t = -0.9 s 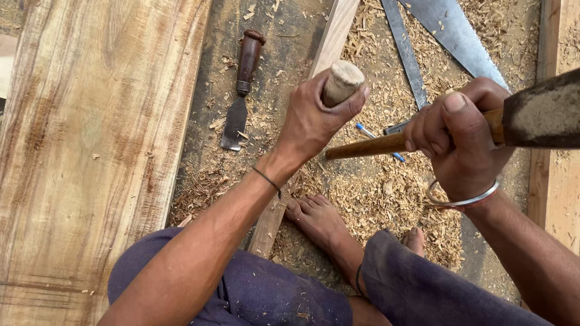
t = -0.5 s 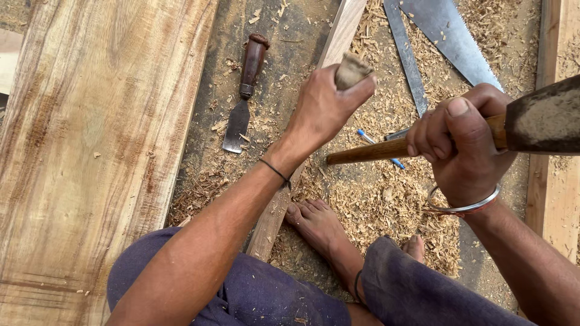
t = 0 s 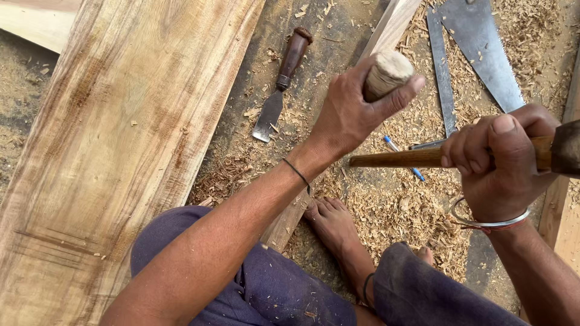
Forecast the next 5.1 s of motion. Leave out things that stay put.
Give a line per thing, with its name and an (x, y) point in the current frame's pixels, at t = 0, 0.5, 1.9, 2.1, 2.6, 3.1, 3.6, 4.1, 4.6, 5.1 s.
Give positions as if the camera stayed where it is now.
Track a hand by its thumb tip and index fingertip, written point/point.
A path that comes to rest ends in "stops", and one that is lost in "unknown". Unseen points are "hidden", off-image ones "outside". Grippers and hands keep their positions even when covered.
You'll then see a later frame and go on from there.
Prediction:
chisel with pale wooden handle: (385, 78) (379, 96) (390, 77) (386, 79) (385, 76) (383, 83) (381, 83) (383, 86) (386, 96) (383, 93)
adze hammer with wooden handle: (530, 154) (516, 177) (499, 104) (507, 94) (451, 100) (492, 92) (495, 86) (452, 107) (454, 116) (447, 116)
left hand: (414, 92)/(397, 83) (409, 120)/(398, 112) (409, 95)/(397, 98) (408, 93)/(397, 90) (403, 87)/(387, 95) (405, 94)/(395, 95) (403, 96)/(391, 103) (404, 101)/(388, 108) (406, 114)/(397, 113) (407, 104)/(394, 106)
right hand: (504, 120)/(501, 143) (504, 140)/(502, 155) (446, 104)/(467, 130) (455, 89)/(465, 117) (426, 109)/(448, 131) (449, 88)/(463, 120) (454, 85)/(465, 113) (422, 108)/(443, 129) (422, 114)/(437, 128) (422, 114)/(436, 121)

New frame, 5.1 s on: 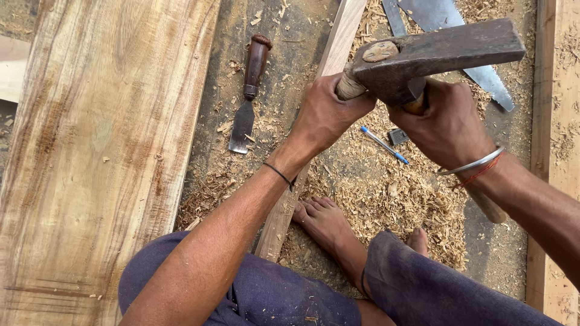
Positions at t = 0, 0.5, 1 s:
chisel with pale wooden handle: (349, 86) (338, 76) (339, 74)
adze hammer with wooden handle: (414, 100) (420, 87) (422, 102)
left hand: (373, 93)/(362, 97) (358, 87)/(345, 101) (365, 73)/(352, 99)
right hand: (389, 102)/(405, 106) (398, 97)/(414, 106) (394, 112)/(407, 126)

